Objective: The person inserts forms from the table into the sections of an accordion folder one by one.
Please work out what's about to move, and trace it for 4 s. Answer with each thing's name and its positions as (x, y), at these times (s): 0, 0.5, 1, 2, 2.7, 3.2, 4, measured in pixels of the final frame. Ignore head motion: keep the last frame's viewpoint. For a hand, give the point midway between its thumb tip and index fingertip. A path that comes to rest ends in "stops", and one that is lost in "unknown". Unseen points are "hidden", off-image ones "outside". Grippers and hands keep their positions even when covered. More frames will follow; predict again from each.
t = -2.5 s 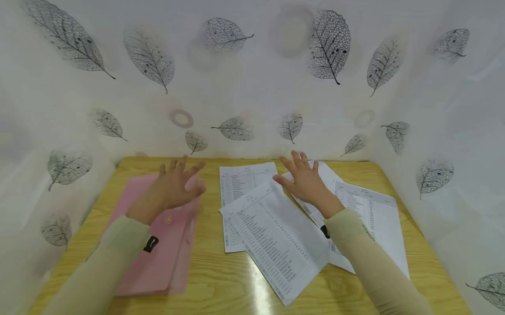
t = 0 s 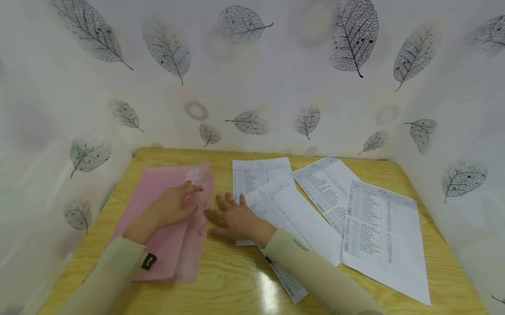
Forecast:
left hand: (198, 196) (194, 195) (186, 186) (163, 173) (174, 186) (171, 181) (170, 180)

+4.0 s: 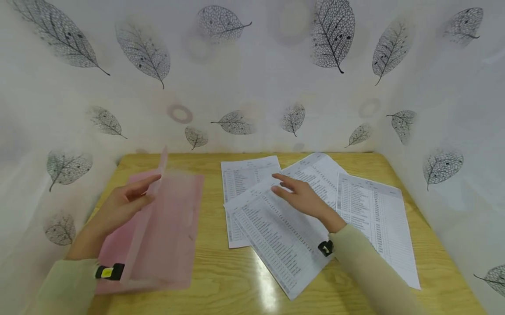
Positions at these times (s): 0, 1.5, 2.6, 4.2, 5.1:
white printed form: (374, 224) (374, 224) (374, 224) (371, 225) (361, 229)
right hand: (272, 182) (398, 198) (408, 216) (398, 213) (390, 217)

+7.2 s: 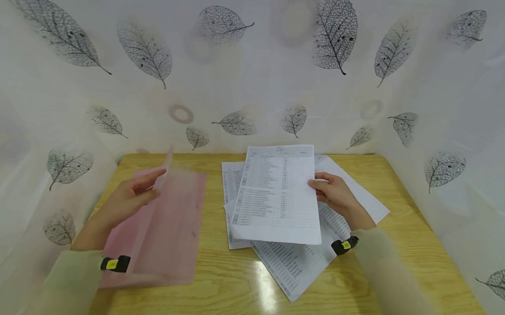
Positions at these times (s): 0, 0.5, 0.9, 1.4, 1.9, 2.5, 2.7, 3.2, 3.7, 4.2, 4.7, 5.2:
pink accordion folder: (156, 226) (157, 225) (155, 225) (152, 226) (148, 225) stops
white printed form: (278, 193) (246, 197) (227, 202) (213, 202) (206, 200) (205, 200) (201, 202) (199, 203) (193, 206) (185, 209) (180, 209) (176, 210)
right hand: (309, 179) (277, 180) (260, 182) (247, 182) (241, 180) (238, 178) (235, 181) (233, 183) (228, 183) (217, 186) (214, 184) (208, 186)

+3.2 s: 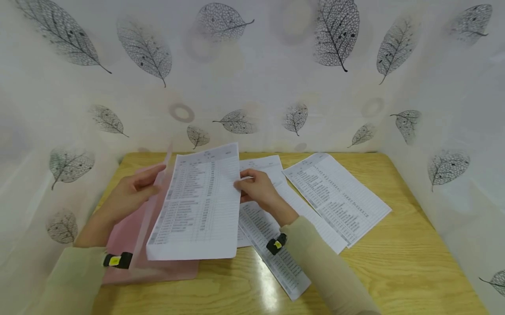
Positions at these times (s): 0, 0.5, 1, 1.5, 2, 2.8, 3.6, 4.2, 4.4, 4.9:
white printed form: (200, 202) (194, 205) (186, 208) (181, 208) (177, 209) (174, 210) stops
right hand: (234, 182) (228, 182) (218, 185) (214, 183) (208, 185) (200, 188) (193, 190) (186, 192) stops

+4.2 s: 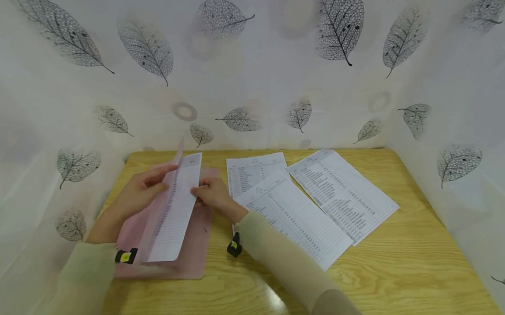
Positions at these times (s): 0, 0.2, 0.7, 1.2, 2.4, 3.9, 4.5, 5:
right hand: (189, 191) (189, 191) (190, 189) (193, 190) (255, 177) (369, 178) (392, 187) (390, 194)

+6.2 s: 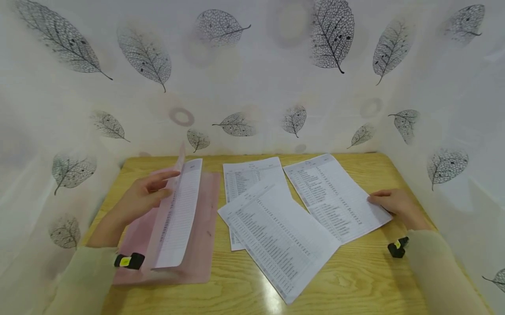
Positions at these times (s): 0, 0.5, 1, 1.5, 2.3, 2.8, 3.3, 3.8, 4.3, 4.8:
white printed form: (336, 198) (340, 201) (353, 191) (359, 176) (312, 185) (297, 198) (293, 193) (276, 190) (257, 193) (242, 197)
right hand: (373, 198) (372, 197) (387, 189) (394, 182) (340, 196) (324, 199) (320, 199) (306, 198) (287, 199) (271, 202)

